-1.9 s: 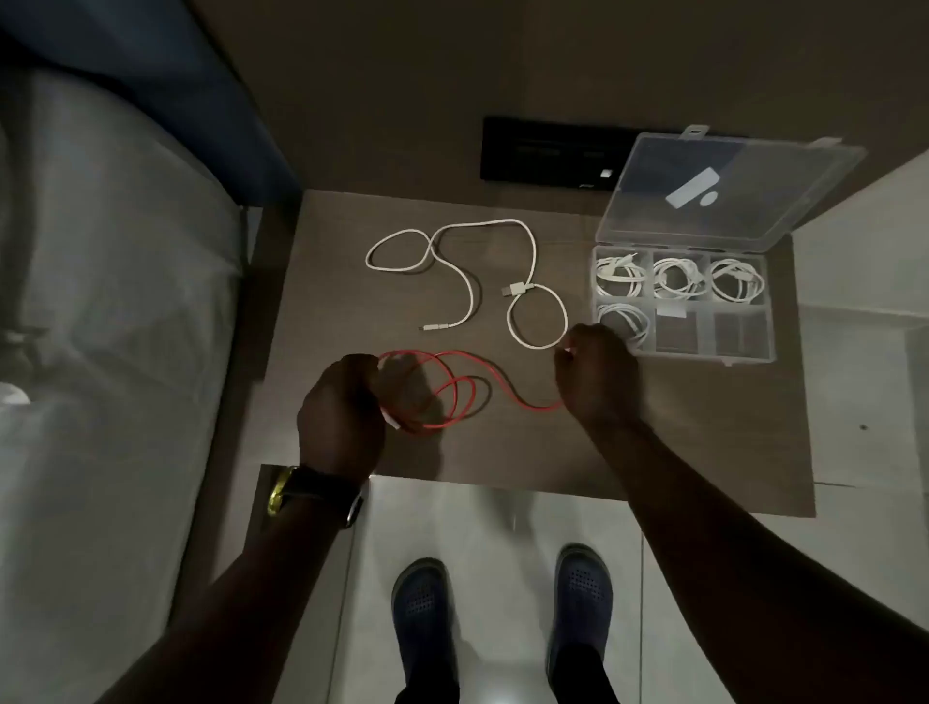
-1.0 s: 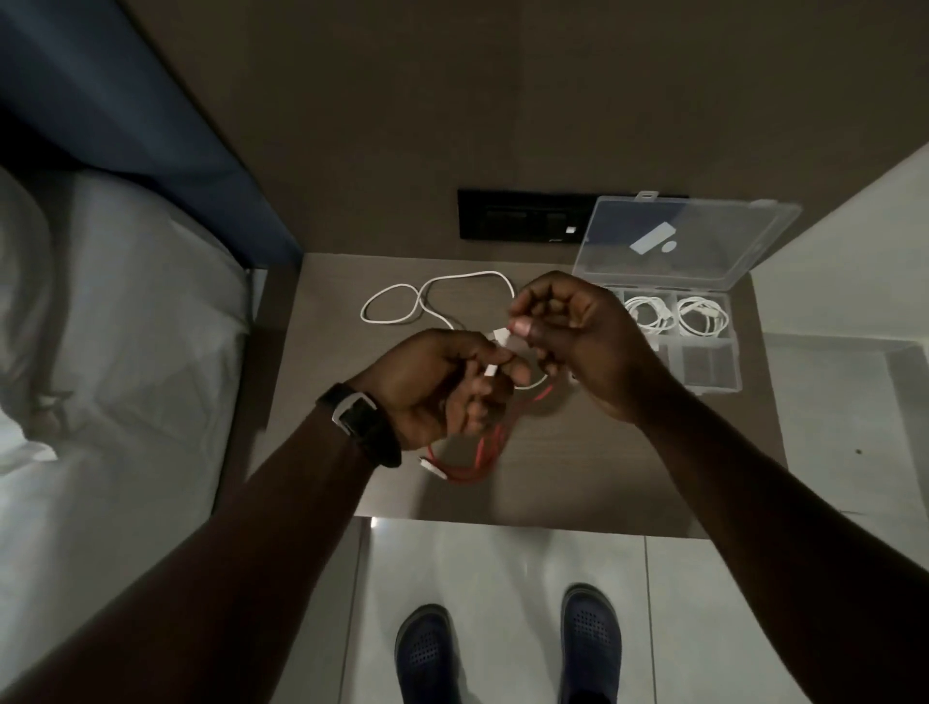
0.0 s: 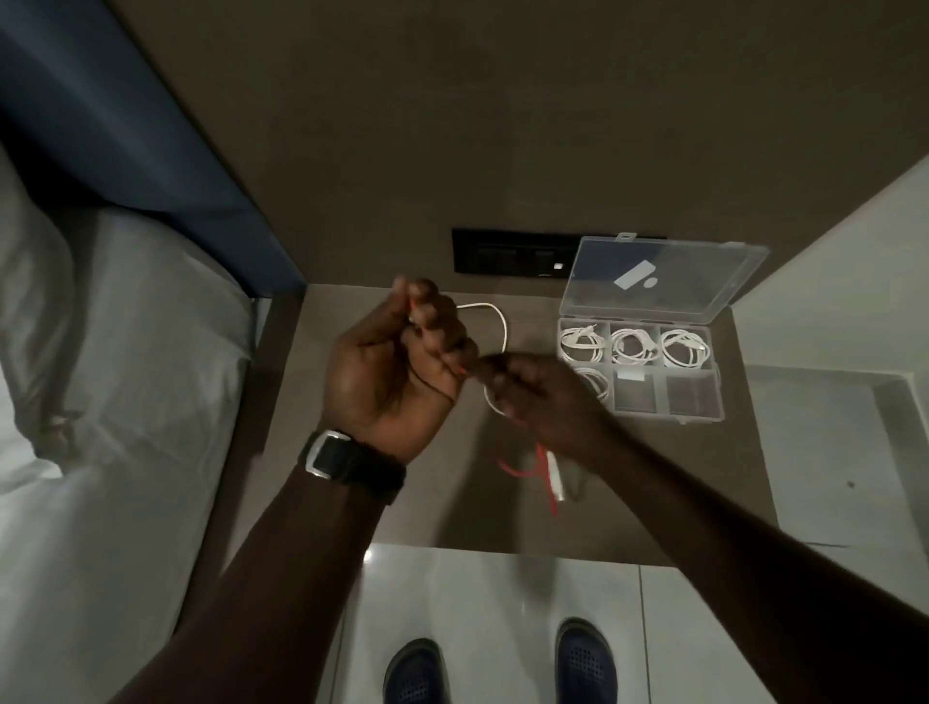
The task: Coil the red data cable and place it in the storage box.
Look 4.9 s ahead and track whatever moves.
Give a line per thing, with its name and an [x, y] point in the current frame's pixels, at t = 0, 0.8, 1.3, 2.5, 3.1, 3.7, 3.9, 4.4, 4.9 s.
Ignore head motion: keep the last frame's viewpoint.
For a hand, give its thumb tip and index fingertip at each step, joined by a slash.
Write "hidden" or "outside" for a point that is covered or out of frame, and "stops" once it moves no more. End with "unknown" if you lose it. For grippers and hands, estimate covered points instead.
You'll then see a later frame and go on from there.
red data cable: [508, 428] [462, 343] [512, 400] [532, 408] [484, 397] [516, 411] [509, 396] [561, 404] [641, 426]
left hand: [417, 289]/[430, 294] [437, 330]/[463, 354] [498, 368]/[500, 418] [524, 351]/[533, 415] [460, 333]/[486, 361] [521, 367]/[551, 373] [527, 371]/[554, 376] [597, 399]/[618, 400] [675, 448]/[679, 466]
right hand: [484, 374]/[461, 377] [504, 357]/[506, 370] [527, 387]/[529, 400] [538, 346]/[526, 346] [532, 433]/[521, 426] [543, 414]/[539, 394] [532, 433]/[519, 409] [597, 424]/[580, 412] [664, 446]/[655, 430]

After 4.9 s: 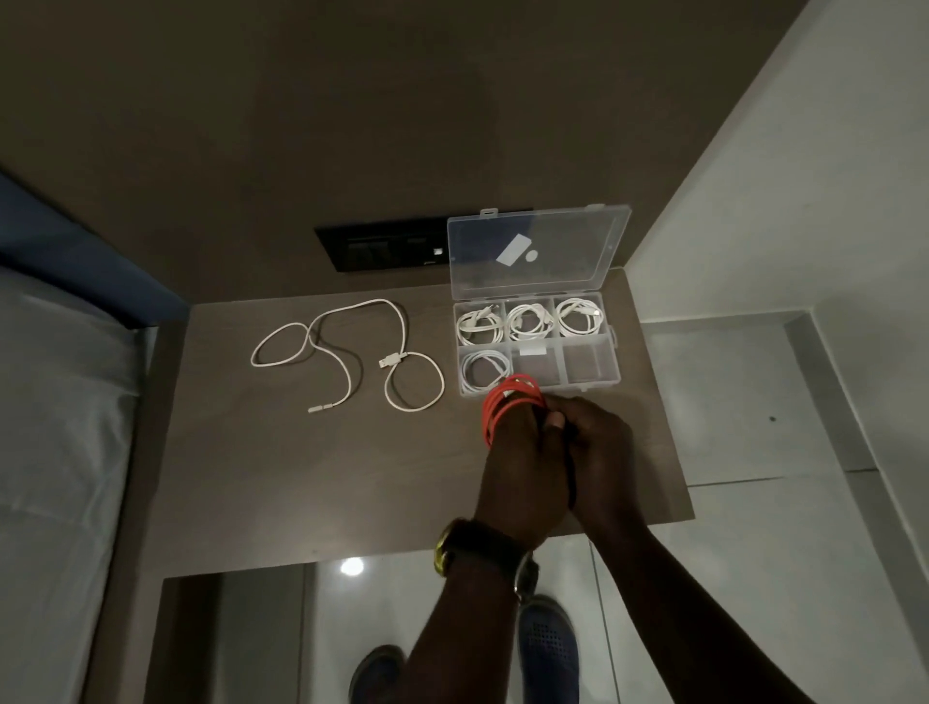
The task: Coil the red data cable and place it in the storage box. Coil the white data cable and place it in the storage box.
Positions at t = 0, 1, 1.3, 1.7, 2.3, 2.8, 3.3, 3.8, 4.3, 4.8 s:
red data cable: [511, 402] [593, 370] [554, 352] [546, 351] [543, 368] [548, 371] [548, 374] [548, 384] [539, 376] [539, 377]
left hand: [544, 419]/[551, 436] [607, 381]/[623, 373] [554, 359]/[571, 349] [542, 355]/[551, 356] [519, 364]/[533, 338] [537, 395]/[535, 353] [537, 392]/[536, 363] [543, 395]/[539, 377] [557, 401]/[545, 375] [549, 399]/[550, 373]
right hand: [537, 419]/[520, 405] [609, 389]/[603, 380] [571, 362]/[562, 355] [556, 357]/[554, 360] [561, 368]/[561, 366] [561, 369]/[547, 342] [566, 381]/[549, 357] [568, 381]/[536, 367] [560, 381]/[555, 378] [567, 387]/[556, 372]

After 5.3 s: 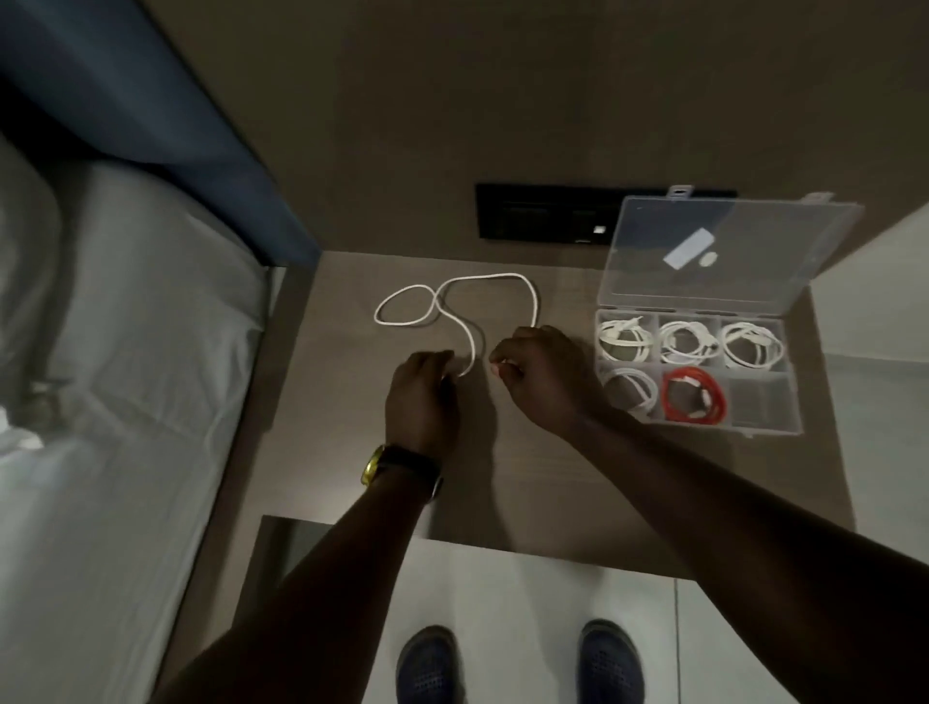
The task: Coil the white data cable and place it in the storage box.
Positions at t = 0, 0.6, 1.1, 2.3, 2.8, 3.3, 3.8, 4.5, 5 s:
white data cable: [462, 312] [438, 322] [472, 366] [563, 424] [525, 394] [551, 418] [594, 385] [614, 334] [676, 361]
left hand: [442, 383]/[448, 359] [435, 393]/[444, 395] [406, 305]/[425, 298] [491, 385]/[521, 400] [502, 338]/[525, 356] [541, 373]/[555, 378] [607, 357]/[638, 394] [639, 305]/[672, 311] [709, 340]/[737, 332]
right hand: [503, 365]/[493, 368] [446, 369]/[447, 370] [458, 405]/[463, 413] [508, 340]/[493, 335] [535, 411]/[535, 417] [574, 423]/[567, 446] [622, 352]/[628, 358] [668, 406]/[651, 412] [730, 341]/[793, 292]

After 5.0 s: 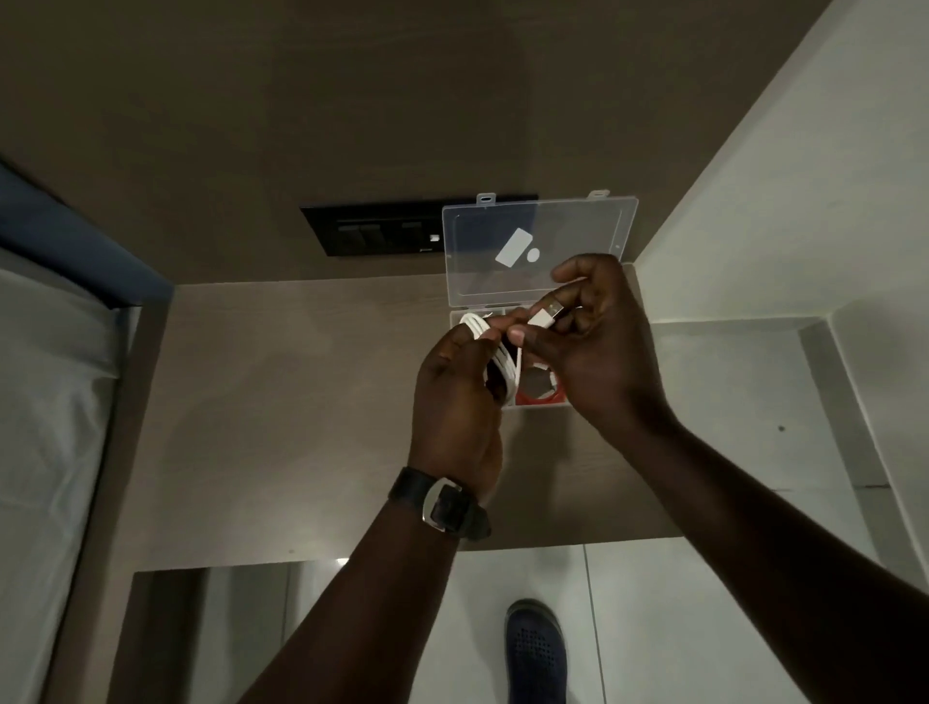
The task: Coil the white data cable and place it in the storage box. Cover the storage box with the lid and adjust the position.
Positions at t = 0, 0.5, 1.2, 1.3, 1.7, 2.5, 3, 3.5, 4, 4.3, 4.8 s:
white data cable: [496, 353] [535, 343] [603, 374] [603, 375] [614, 351] [608, 389] [609, 392] [608, 395] [583, 387] stops
clear plastic storage box with hinged lid: [537, 348] [537, 348] [537, 348] [537, 348] [537, 348] [537, 348] [537, 348] [537, 348] [540, 365] [530, 363] [524, 366]
left hand: [488, 334]/[517, 323] [528, 346]/[547, 326] [570, 374]/[549, 355] [571, 373]/[562, 356] [583, 356]/[589, 356] [576, 388]/[581, 364] [603, 417]/[584, 378] [602, 409]/[582, 366] [441, 254]/[458, 253] [428, 254]/[441, 271] [459, 418]/[443, 377]
right hand: [510, 332]/[550, 283] [537, 356]/[538, 320] [594, 366]/[596, 331] [601, 366]/[601, 336] [615, 346]/[612, 328] [608, 385]/[607, 377] [609, 410]/[607, 389] [612, 383]/[607, 365] [646, 238]/[635, 245] [644, 244]/[630, 267] [609, 403]/[610, 365]

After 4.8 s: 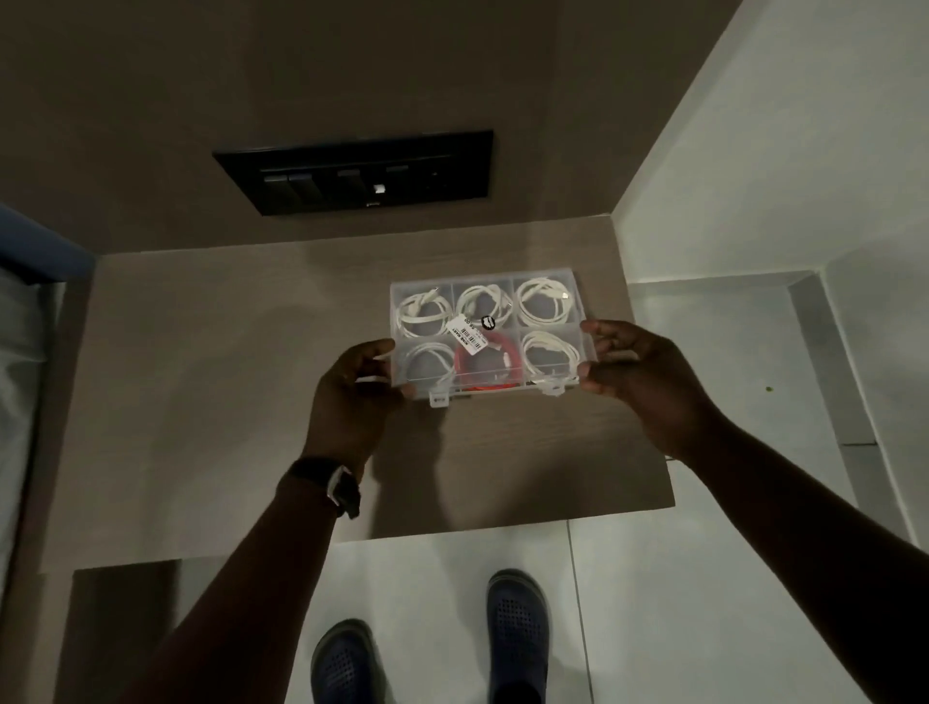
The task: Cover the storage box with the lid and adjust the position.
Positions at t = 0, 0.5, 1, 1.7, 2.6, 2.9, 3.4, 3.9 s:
clear plastic storage box with hinged lid: [488, 332] [487, 333] [485, 334] [483, 323] [482, 322] [473, 310] [463, 269] [460, 265]
left hand: [413, 393]/[394, 347] [429, 409]/[412, 362] [443, 403]/[422, 358] [434, 388]/[423, 344] [428, 384]/[420, 346] [402, 365]/[398, 339] [381, 311]/[376, 291] [379, 303]/[375, 284]
right hand: [579, 370]/[581, 328] [541, 401]/[570, 345] [541, 395]/[566, 357] [541, 383]/[561, 352] [538, 382]/[563, 349] [562, 344]/[560, 320] [554, 302]/[556, 280] [553, 297]/[555, 278]

